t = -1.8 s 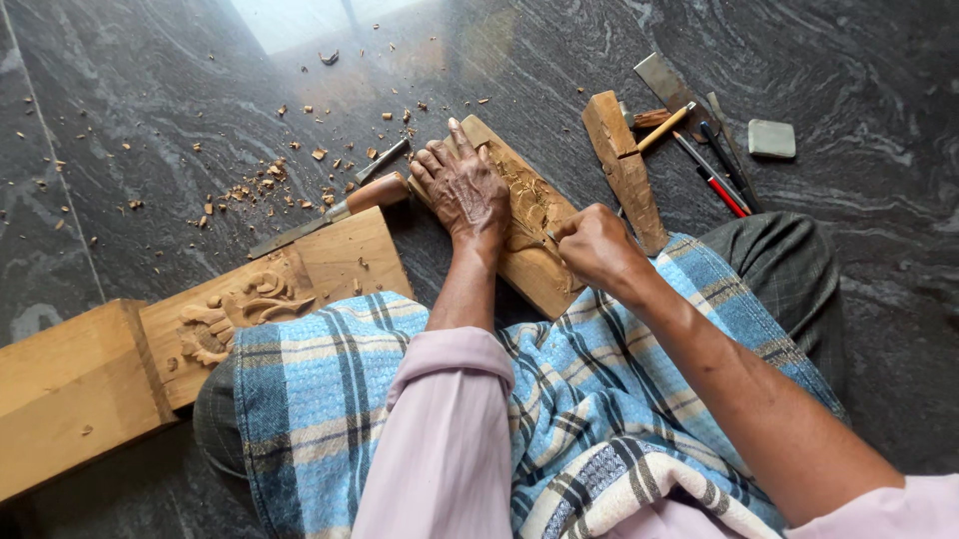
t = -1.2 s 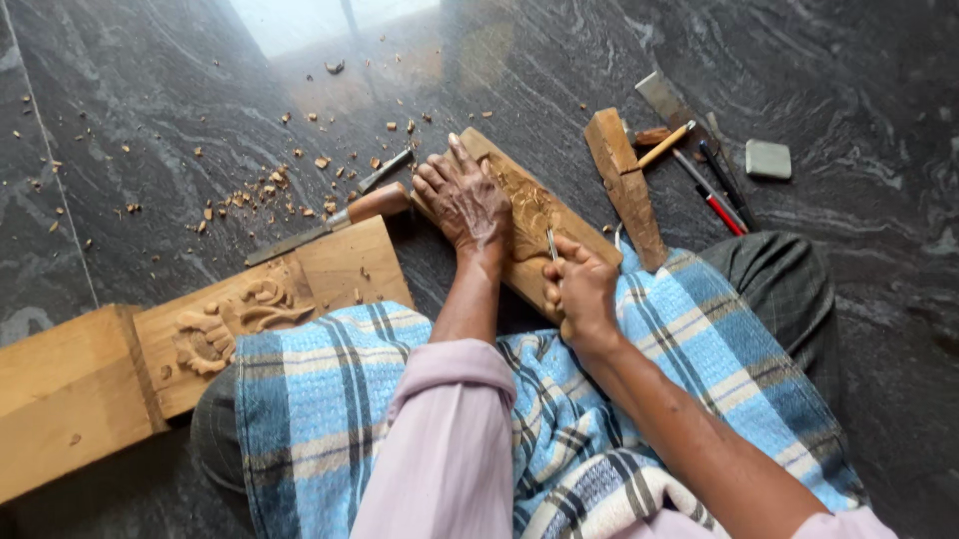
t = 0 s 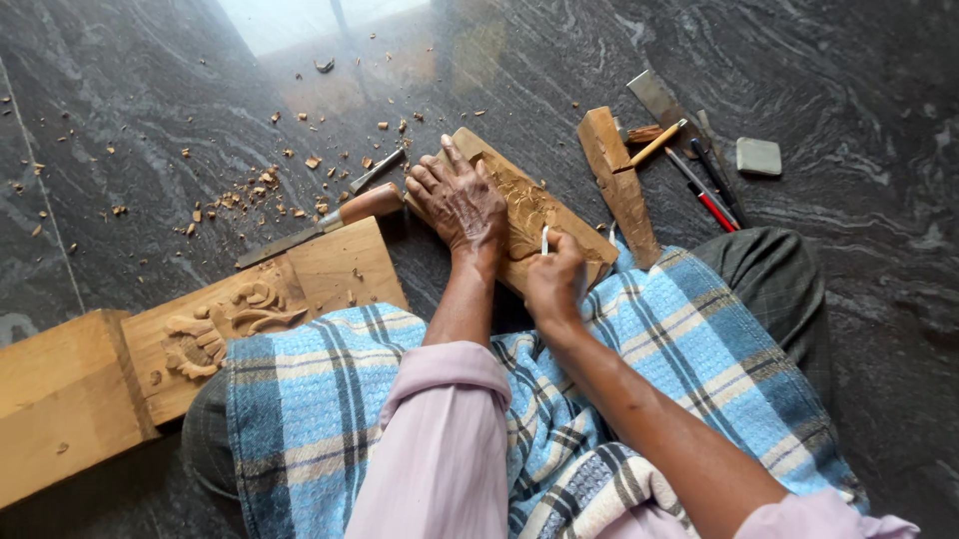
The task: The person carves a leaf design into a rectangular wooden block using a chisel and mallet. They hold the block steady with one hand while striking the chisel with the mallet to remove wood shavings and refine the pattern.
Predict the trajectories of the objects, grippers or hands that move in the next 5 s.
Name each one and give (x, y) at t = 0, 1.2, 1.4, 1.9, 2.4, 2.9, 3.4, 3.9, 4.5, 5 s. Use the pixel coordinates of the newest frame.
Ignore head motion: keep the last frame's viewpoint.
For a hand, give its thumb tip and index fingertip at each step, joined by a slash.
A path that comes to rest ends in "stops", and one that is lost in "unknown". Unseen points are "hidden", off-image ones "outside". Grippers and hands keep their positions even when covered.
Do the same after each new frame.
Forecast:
rectangular wooden block with leaf carving: (517, 219) (493, 218) (492, 215) (492, 216) (495, 215) (492, 217) (497, 221) (483, 223) stops
small thin metal chisel: (545, 243) (559, 241) (549, 245) (549, 254) (541, 249) (556, 249) (564, 239) (535, 263) (537, 256) (530, 262)
left hand: (480, 162)/(439, 138) (472, 148)/(438, 114) (471, 147)/(437, 114) (472, 145)/(440, 115) (475, 145)/(443, 112) (473, 148)/(441, 115) (483, 151)/(459, 112) (457, 137)/(443, 119) (486, 145)/(440, 121) (490, 144)/(438, 118)
right hand: (547, 254)/(548, 232) (578, 257)/(572, 242) (567, 266)/(556, 240) (561, 264)/(548, 246) (544, 258)/(540, 251) (559, 250)/(548, 236) (570, 254)/(566, 243) (544, 273)/(533, 259) stops

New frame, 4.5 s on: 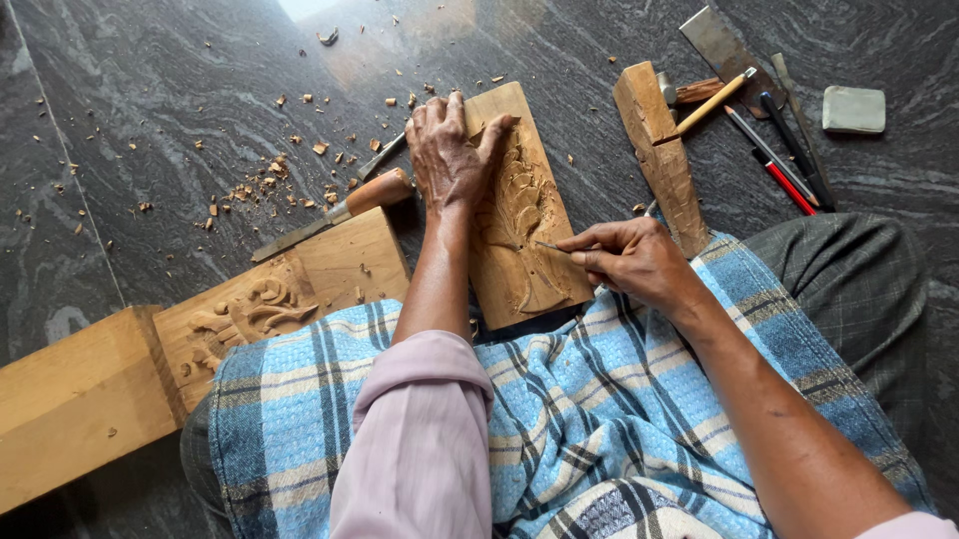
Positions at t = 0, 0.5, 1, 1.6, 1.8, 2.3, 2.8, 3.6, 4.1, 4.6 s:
small thin metal chisel: (560, 249) (552, 255) (546, 261) (548, 264) (546, 263) (541, 260) (537, 257) (559, 252) (555, 246) (548, 239)
left hand: (505, 118)/(453, 94) (509, 117)/(451, 91) (504, 120)/(451, 98) (506, 120)/(453, 100) (506, 120)/(453, 100) (501, 120)/(452, 101) (500, 118)/(448, 99) (494, 119)/(440, 110) stops
right hand: (575, 259)/(564, 249) (570, 264)/(557, 254) (562, 271)/(549, 262) (563, 275)/(553, 263) (560, 273)/(549, 262) (555, 273)/(541, 263) (545, 264)/(538, 257) (569, 260)/(560, 246) (566, 256)/(554, 248) (557, 251)/(551, 242)

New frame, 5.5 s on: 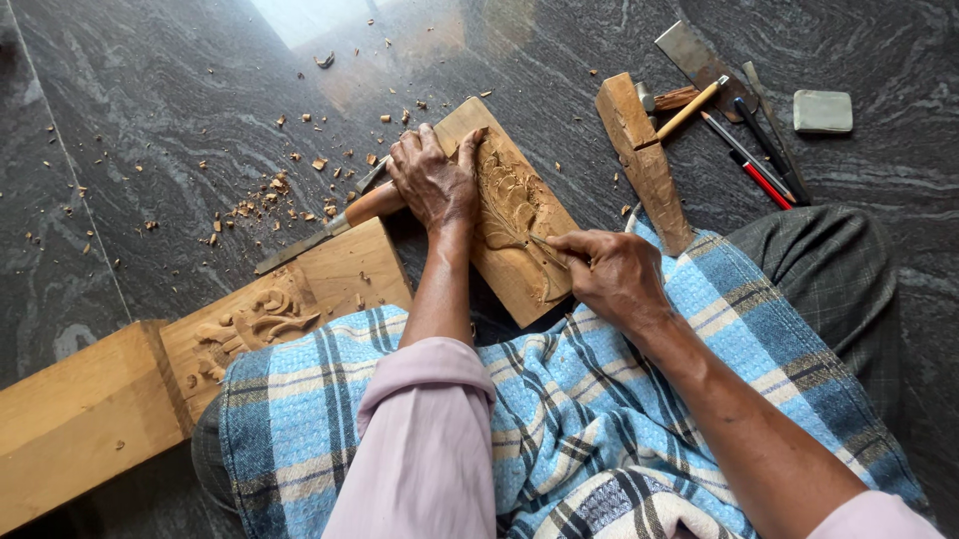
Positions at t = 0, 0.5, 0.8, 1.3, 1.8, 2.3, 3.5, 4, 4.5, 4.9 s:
small thin metal chisel: (548, 244) (547, 244) (543, 244) (548, 244) (539, 246) (544, 244) (545, 242) (543, 241) (539, 240) (554, 226)
right hand: (567, 254)/(554, 242) (568, 252)/(557, 243) (560, 256)/(553, 250) (557, 250)/(549, 230) (551, 269)/(546, 251) (566, 260)/(555, 251) (567, 256)/(556, 247) (566, 257)/(553, 243) (555, 266)/(544, 243) (566, 249)/(559, 231)

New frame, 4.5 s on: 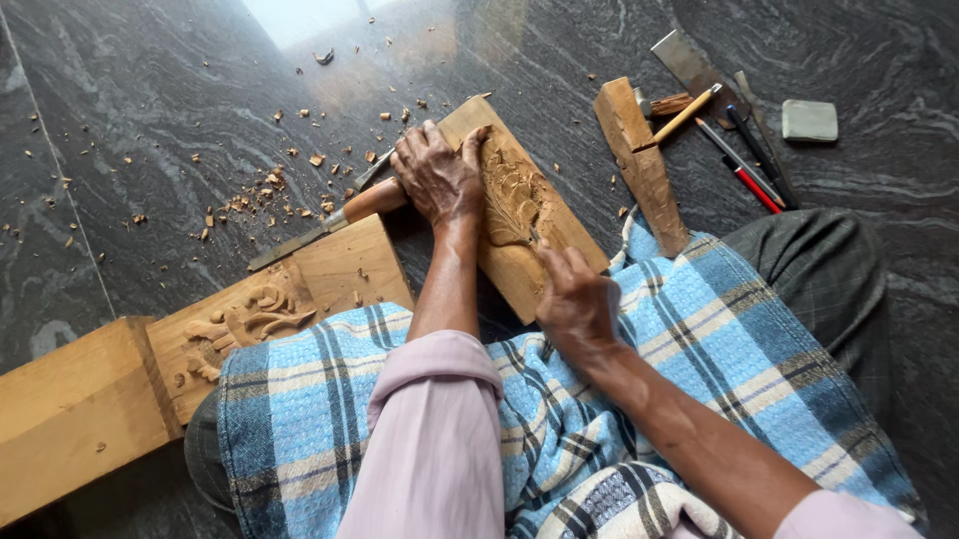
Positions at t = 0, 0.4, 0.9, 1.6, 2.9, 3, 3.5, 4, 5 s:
small thin metal chisel: (538, 241) (554, 227) (545, 235) (544, 226) (543, 201) (555, 203) (546, 227) stops
right hand: (553, 266)/(543, 244) (565, 249)/(559, 232) (565, 254)/(556, 240) (563, 246)/(549, 227) (565, 235)/(550, 205) (579, 234)/(563, 209) (568, 253)/(555, 237) (567, 242)/(553, 233) (573, 239)/(563, 239)

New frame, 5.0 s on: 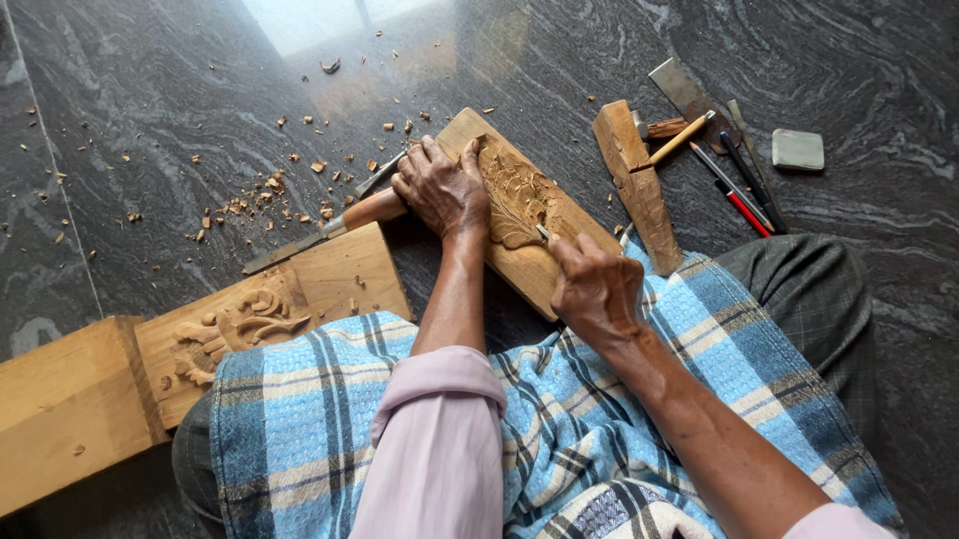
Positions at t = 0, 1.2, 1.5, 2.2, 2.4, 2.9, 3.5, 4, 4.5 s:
small thin metal chisel: (545, 235) (545, 234) (540, 229) (545, 233) (542, 227) (549, 234) (546, 230) (556, 215) (555, 232)
right hand: (568, 253)/(558, 253) (566, 257)/(555, 248) (562, 250)/(551, 236) (563, 255)/(554, 239) (562, 249)/(550, 234) (561, 256)/(558, 244) (572, 252)/(559, 244) (566, 235)/(561, 223) (573, 258)/(563, 238)

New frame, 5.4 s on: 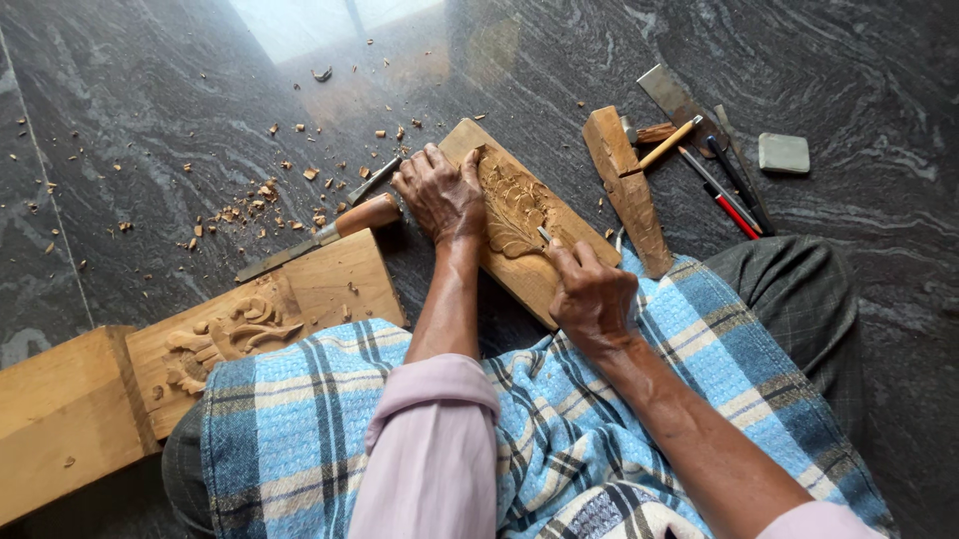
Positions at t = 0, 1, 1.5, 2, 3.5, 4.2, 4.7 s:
rectangular wooden block with leaf carving: (514, 223) (517, 225) (522, 239) (519, 233) (515, 246) (514, 235) (513, 234)
small thin metal chisel: (547, 237) (544, 218) (644, 157) hidden hidden hidden hidden
flat chisel with wooden handle: (327, 234) (327, 234) (327, 234) (323, 232) (643, 336) (595, 314) (594, 318)
left hand: (475, 153)/(429, 147) (475, 155)/(438, 135) (474, 169)/(441, 145) (378, 192)/(372, 185) (461, 183)/(433, 156) (461, 171)/(432, 141) (464, 160)/(435, 131)
right hand: (568, 262)/(554, 243) (554, 242)/(552, 228) (662, 177)/(654, 162) (675, 174)/(683, 159) (626, 342)/(648, 300) (619, 351)/(609, 299) (603, 352)/(596, 305)

